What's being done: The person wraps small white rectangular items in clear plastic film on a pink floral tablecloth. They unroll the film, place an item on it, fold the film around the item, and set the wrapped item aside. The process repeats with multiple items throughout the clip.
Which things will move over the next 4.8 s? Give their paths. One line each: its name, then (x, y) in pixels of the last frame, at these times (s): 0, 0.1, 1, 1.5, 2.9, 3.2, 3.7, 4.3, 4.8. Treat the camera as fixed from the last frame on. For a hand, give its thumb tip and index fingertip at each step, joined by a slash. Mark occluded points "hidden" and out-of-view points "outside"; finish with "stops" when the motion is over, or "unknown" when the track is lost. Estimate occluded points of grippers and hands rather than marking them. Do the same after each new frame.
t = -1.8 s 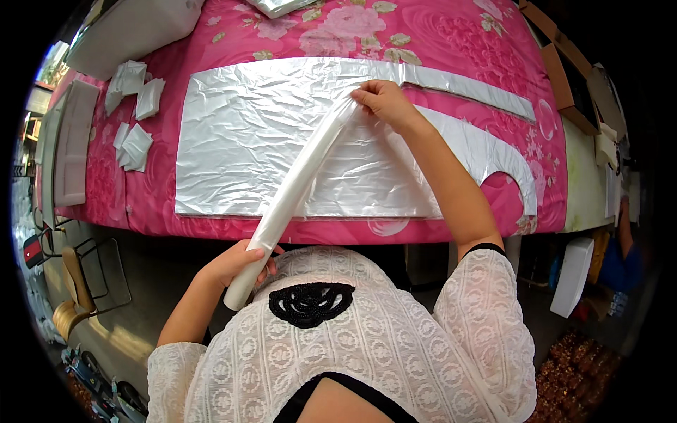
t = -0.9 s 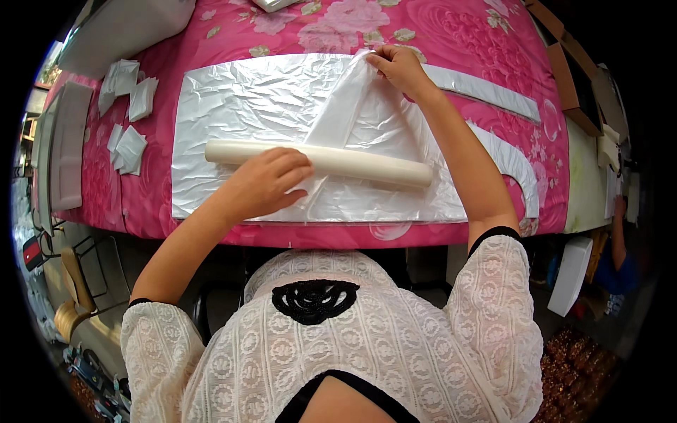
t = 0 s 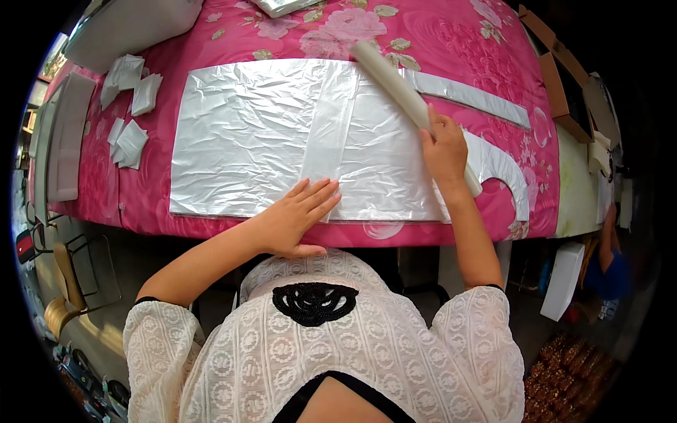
cream rolling tube: (426, 116) (442, 118) (335, 83) stops
thin white plastic apron: (329, 137) (331, 138) (326, 156) (328, 156) (329, 162) (330, 161) (329, 162) (326, 142) (330, 138)
left hand: (325, 250)/(338, 193) (324, 240)/(340, 183) (314, 245)/(337, 217) (311, 233)/(333, 217) (316, 246)/(328, 232) (318, 234)/(324, 231) (310, 207)/(324, 180) (313, 166)/(303, 142) (334, 199)/(333, 157)
right hand: (419, 133)/(425, 107) (435, 133)/(443, 108) (351, 133)/(330, 111) (353, 201)/(331, 183) (358, 198)/(340, 186) (356, 197)/(337, 186) (345, 188)/(334, 180) (343, 152)/(348, 166) (341, 148)/(348, 164)

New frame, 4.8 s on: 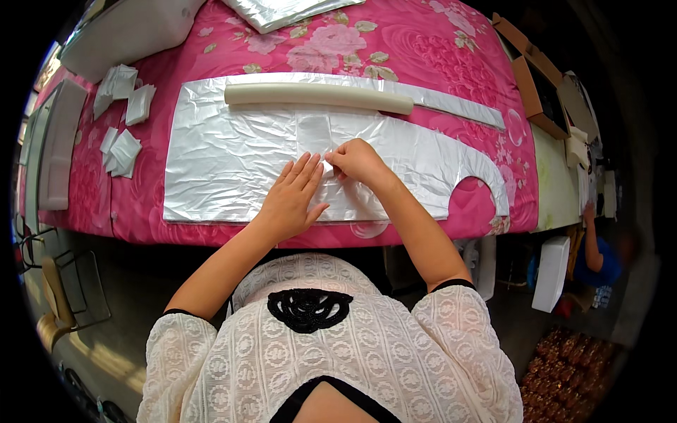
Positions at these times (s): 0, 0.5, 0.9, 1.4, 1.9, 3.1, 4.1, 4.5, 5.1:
thin white plastic apron: (315, 146) (315, 144) (314, 143) (314, 147) (315, 185) (312, 180) (322, 163) (324, 173) (238, 239)
left hand: (321, 203)/(319, 163) (329, 200)/(310, 154) (316, 183)/(309, 143) (300, 184)/(313, 162) (295, 212)/(311, 189) (295, 201)/(301, 180) (340, 195)/(312, 141) (341, 197)/(315, 140) (244, 240)/(259, 243)
right hand: (326, 156)/(333, 170) (324, 167)/(335, 169) (333, 174)/(326, 160) (334, 169)/(322, 162) (338, 197)/(324, 191) (329, 185)/(326, 181) (319, 160)/(331, 177) (335, 181)/(343, 171) (226, 242)/(226, 206)

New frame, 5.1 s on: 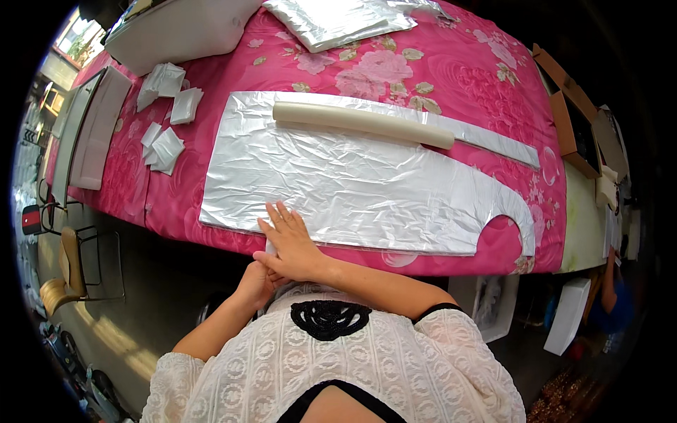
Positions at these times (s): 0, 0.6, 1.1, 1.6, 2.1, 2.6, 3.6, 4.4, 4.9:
cream rolling tube: (366, 122) (366, 122) (365, 122) (366, 169) (404, 192) (409, 198) stops
thin white plastic apron: (271, 250) (231, 95) (244, 60) stops
thin white plastic apron: (354, 185) (354, 185) (354, 185) (354, 185) (397, 186) (338, 199) (326, 178) (338, 171) (320, 169)
left hand: (277, 251)/(290, 256) (221, 95)/(219, 88) (269, 117)/(263, 98) (371, 221)/(373, 175) (408, 250)/(410, 209) (327, 190)/(329, 194) (382, 216)/(389, 180) (380, 217)/(390, 182) (386, 222)/(393, 182)
right hand: (259, 251)/(264, 216) (293, 212)/(290, 197) (393, 145)/(395, 117) (395, 208)/(396, 182) (516, 220)/(518, 219) (366, 282)/(370, 250) (400, 234)/(408, 241) (435, 91)/(422, 81) (242, 217)/(238, 184)

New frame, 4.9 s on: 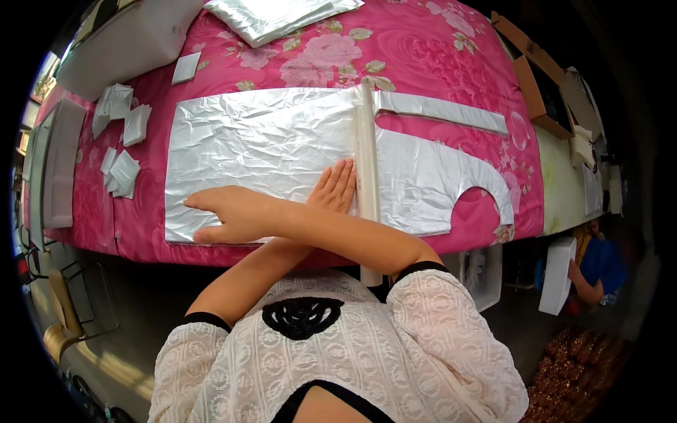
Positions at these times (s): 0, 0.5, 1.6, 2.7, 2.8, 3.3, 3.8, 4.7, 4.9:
cream rolling tube: (367, 182) (356, 187) (176, 186) (269, 193) (272, 201) (270, 229) (274, 233) (317, 187) (317, 186)
thin white plastic apron: (280, 164) (266, 162) (193, 147) (278, 151) (283, 151) (281, 196) (301, 179) (318, 158) (318, 159)
left hand: (352, 210)/(352, 168) (330, 219)/(313, 161) (203, 269)/(169, 243) (249, 224)/(270, 232) (255, 240)/(266, 251) (255, 272)/(254, 261) (255, 288)/(253, 273) (285, 233)/(304, 202) (307, 269)/(318, 217)
right hand: (201, 233)/(193, 198) (351, 242)/(342, 198) (157, 207)/(153, 163) (252, 185)/(261, 170) (274, 156)/(280, 147) (319, 128)/(320, 133) (359, 108)/(362, 111) (346, 91)/(347, 91) (347, 89)/(350, 89)

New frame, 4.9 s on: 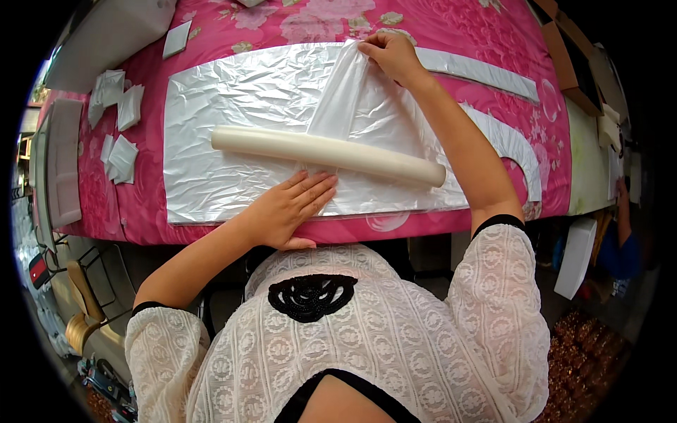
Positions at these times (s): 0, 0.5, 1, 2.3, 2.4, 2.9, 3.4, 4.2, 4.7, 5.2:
cream rolling tube: (329, 152) (362, 137) (350, 163) (337, 76) stops
thin white plastic apron: (332, 121) (327, 146) (333, 138) (331, 168) (331, 174) (333, 137) (331, 136) (331, 170) (336, 177) (333, 184)
left hand: (319, 244)/(331, 187) (334, 252)/(340, 199) (337, 239)/(349, 197) (311, 206)/(327, 178) (311, 195)/(319, 166) (337, 194)/(331, 150) (323, 171)/(329, 142) (309, 207)/(326, 196) (324, 219)/(327, 216) (316, 219)/(328, 205)
right hand: (360, 45)/(362, 45) (374, 154)/(364, 125) (367, 171)/(351, 147) (351, 187)/(339, 179) (350, 179)/(343, 172) (344, 154)/(350, 156) (355, 156)/(336, 134) (353, 197)/(340, 187) (355, 216)/(349, 211) (353, 212)/(343, 207)

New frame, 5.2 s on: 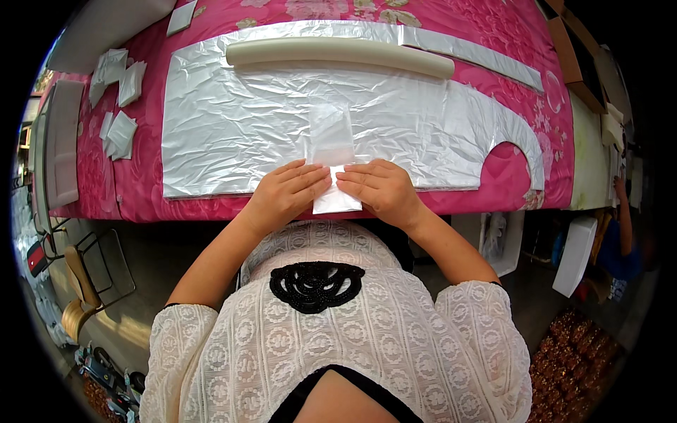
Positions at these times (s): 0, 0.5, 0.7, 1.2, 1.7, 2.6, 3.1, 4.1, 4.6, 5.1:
thin white plastic apron: (334, 159) (333, 152) (332, 154) (328, 141) (332, 130) (299, 169) (245, 203) (185, 14) stops
left hand: (316, 194)/(328, 180) (310, 185)/(326, 172) (310, 182)/(324, 173) (311, 162)/(308, 140) (320, 143)/(310, 100) (301, 192)/(301, 177) (248, 207)/(247, 205) (214, 38)/(207, 11) (225, 51)/(218, 21) (237, 110)/(230, 83)
right hand: (353, 188)/(343, 182) (359, 172)/(347, 164) (357, 177)/(348, 169) (348, 154)/(350, 152) (342, 133)/(352, 147) (312, 144)/(306, 107) (258, 200)/(255, 187) outside outside (371, 77)/(353, 41)

